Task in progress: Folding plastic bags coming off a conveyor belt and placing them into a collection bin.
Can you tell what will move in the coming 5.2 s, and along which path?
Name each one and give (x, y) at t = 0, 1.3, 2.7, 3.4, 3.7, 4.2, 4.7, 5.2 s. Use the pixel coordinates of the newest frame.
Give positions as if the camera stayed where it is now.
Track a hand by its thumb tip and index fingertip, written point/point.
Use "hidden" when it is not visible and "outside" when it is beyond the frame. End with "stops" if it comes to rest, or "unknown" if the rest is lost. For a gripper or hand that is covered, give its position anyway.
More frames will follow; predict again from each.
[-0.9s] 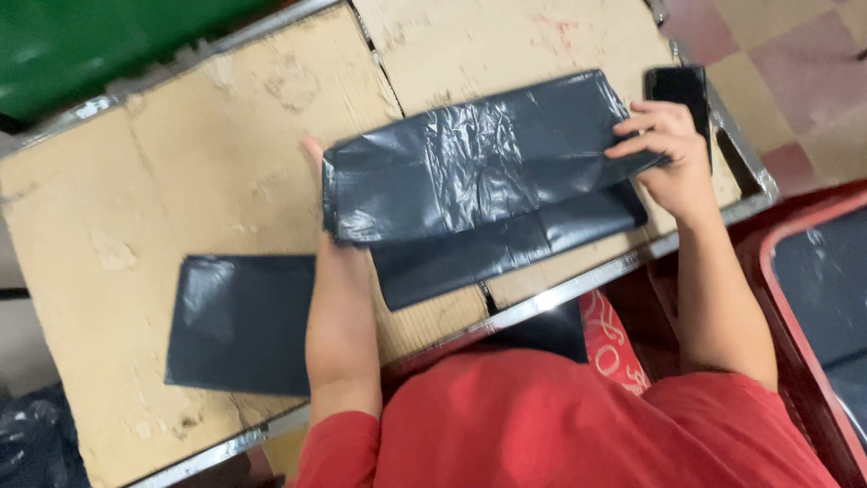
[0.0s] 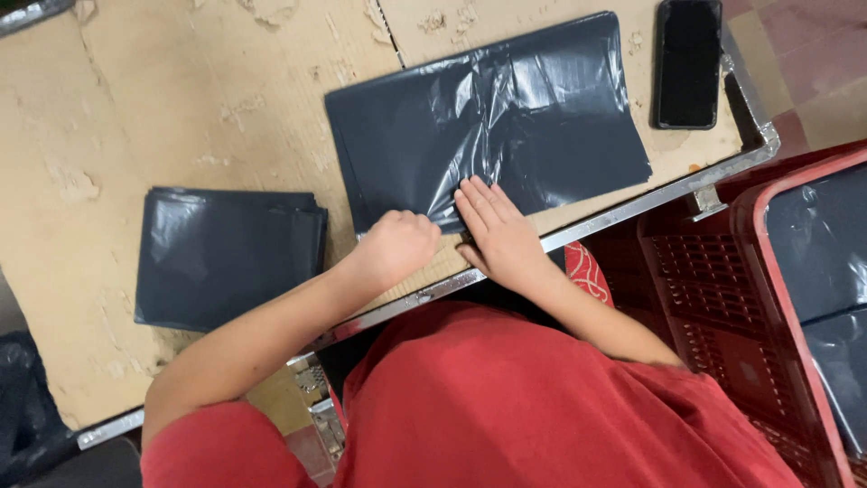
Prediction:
black plastic bag bundle: (488, 129) (551, 146) (232, 283) (310, 343) (496, 341) outside outside outside
stack of folded black plastic bags: (230, 260) (230, 260) hidden hidden hidden outside (842, 277) hidden
left hand: (426, 240)/(422, 241) (527, 112)/(504, 90) (218, 229)/(154, 210) (271, 284)/(240, 262) (414, 307)/(385, 270) (567, 314)/(583, 282) (493, 253)/(495, 224) (464, 222)/(466, 204)
right hand: (462, 249)/(457, 194) (593, 193)/(595, 182) (304, 373)/(257, 356) (322, 293)/(292, 200) (487, 304)/(494, 242) outside outside (863, 202)/outside

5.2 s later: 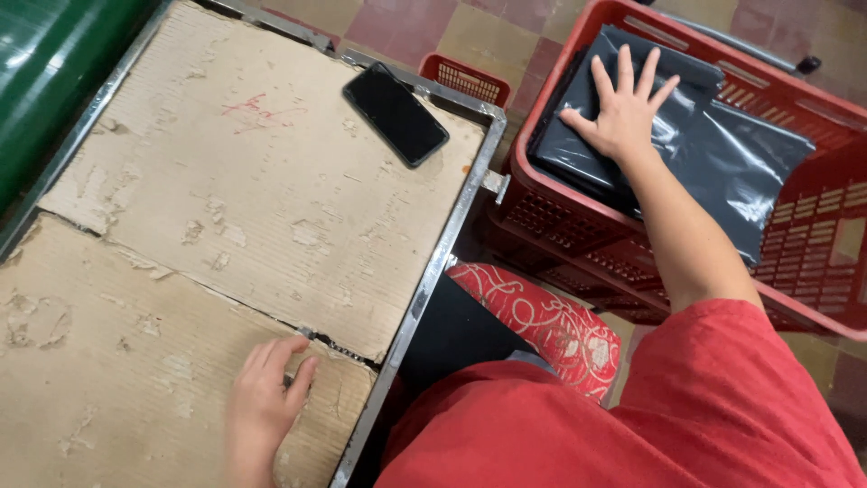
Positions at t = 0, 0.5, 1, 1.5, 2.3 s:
black plastic bag bundle: (630, 115) (612, 106) (605, 106) (612, 113) (612, 158)
left hand: (311, 362)/(305, 345) (283, 339)/(279, 328) (278, 340)/(278, 334) (275, 345)/(278, 344) (279, 346)/(278, 345)
right hand: (561, 113)/(594, 58) (558, 115)/(588, 63) (554, 114)/(582, 63) (552, 115)/(583, 65) (397, 199)/(397, 184)

